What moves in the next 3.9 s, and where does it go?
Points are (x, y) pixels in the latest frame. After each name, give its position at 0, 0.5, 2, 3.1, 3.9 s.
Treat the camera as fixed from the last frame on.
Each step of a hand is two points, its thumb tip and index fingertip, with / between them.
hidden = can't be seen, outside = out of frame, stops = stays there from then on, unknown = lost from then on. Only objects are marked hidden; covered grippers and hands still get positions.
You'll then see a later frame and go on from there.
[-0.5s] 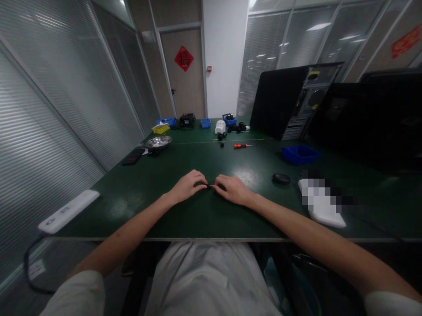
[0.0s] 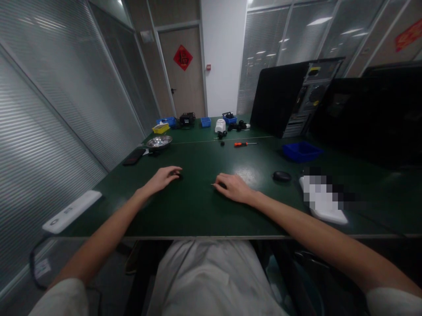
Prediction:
small black cap-like part: (180, 176) (125, 172) (199, 183) (210, 188) (209, 188)
left hand: (177, 177)/(181, 171) (123, 173)/(125, 171) (195, 182)/(196, 182) (209, 188)/(212, 187) (207, 183)/(209, 181)

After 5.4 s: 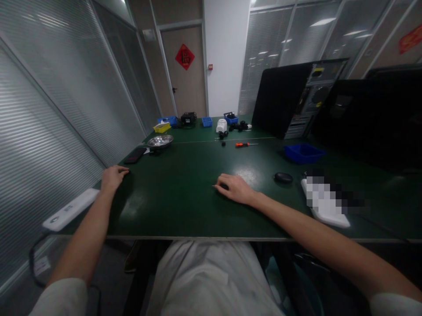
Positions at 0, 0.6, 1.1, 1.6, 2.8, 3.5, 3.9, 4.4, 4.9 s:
small black cap-like part: (128, 172) (127, 172) (131, 171) (135, 170) (212, 186) (212, 187) (212, 188) (211, 187) (211, 184)
left hand: (128, 172)/(128, 171) (128, 173)/(126, 171) (127, 172)/(126, 171) (145, 169)/(143, 167) (210, 187)/(214, 186) (212, 189)/(215, 187) (212, 188)/(215, 187) (210, 183)/(213, 180) (209, 184)/(212, 183)

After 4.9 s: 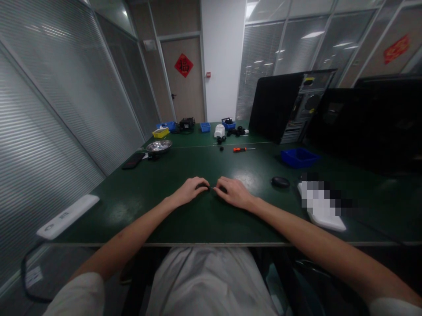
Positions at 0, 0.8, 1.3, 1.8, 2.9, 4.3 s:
small black cap-like part: (208, 189) (124, 178) (121, 177) hidden hidden (209, 192)
left hand: (207, 189)/(210, 187) (125, 177)/(124, 175) (121, 176)/(121, 175) (119, 178)/(119, 177) unknown

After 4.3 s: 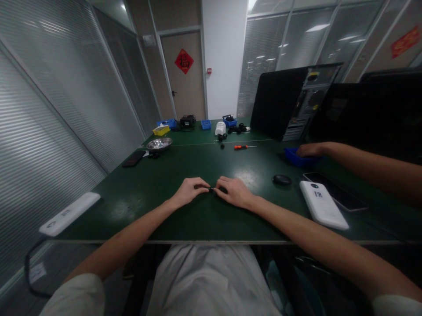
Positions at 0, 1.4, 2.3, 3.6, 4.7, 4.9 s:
small black cap-like part: (210, 190) (208, 190) (202, 187) hidden (148, 170) (192, 180)
left hand: (209, 190)/(211, 188) (207, 186)/(208, 185) (202, 188)/(205, 185) (126, 174)/(129, 174) (147, 171)/(148, 171) (187, 180)/(189, 180)

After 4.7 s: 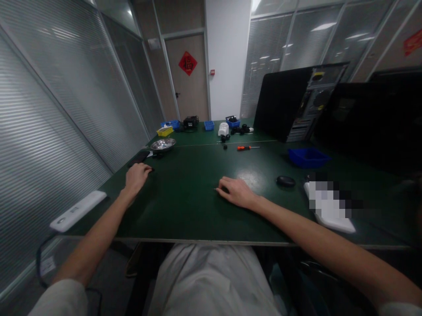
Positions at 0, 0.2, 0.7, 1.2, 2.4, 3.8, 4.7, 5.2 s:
small black cap-like part: (152, 169) (194, 180) (211, 190) (213, 188) (210, 191) (132, 174) hidden hidden
left hand: (151, 171)/(152, 171) (190, 180)/(191, 179) (210, 191)/(212, 186) (210, 189)/(213, 187) (209, 186)/(211, 185) (132, 175)/(132, 172) stops

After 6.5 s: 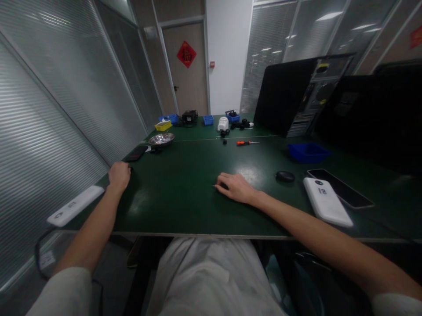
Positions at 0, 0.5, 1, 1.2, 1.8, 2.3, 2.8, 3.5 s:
small black cap-like part: hidden hidden (208, 185) (210, 185) (211, 187) (210, 186) (209, 186) (185, 173)
left hand: (131, 169)/(129, 169) (137, 167)/(136, 167) (207, 185)/(206, 184) (210, 187)/(208, 186) (209, 187)/(212, 185) (208, 181)/(210, 182) (206, 183)/(211, 180) (184, 174)/(187, 168)

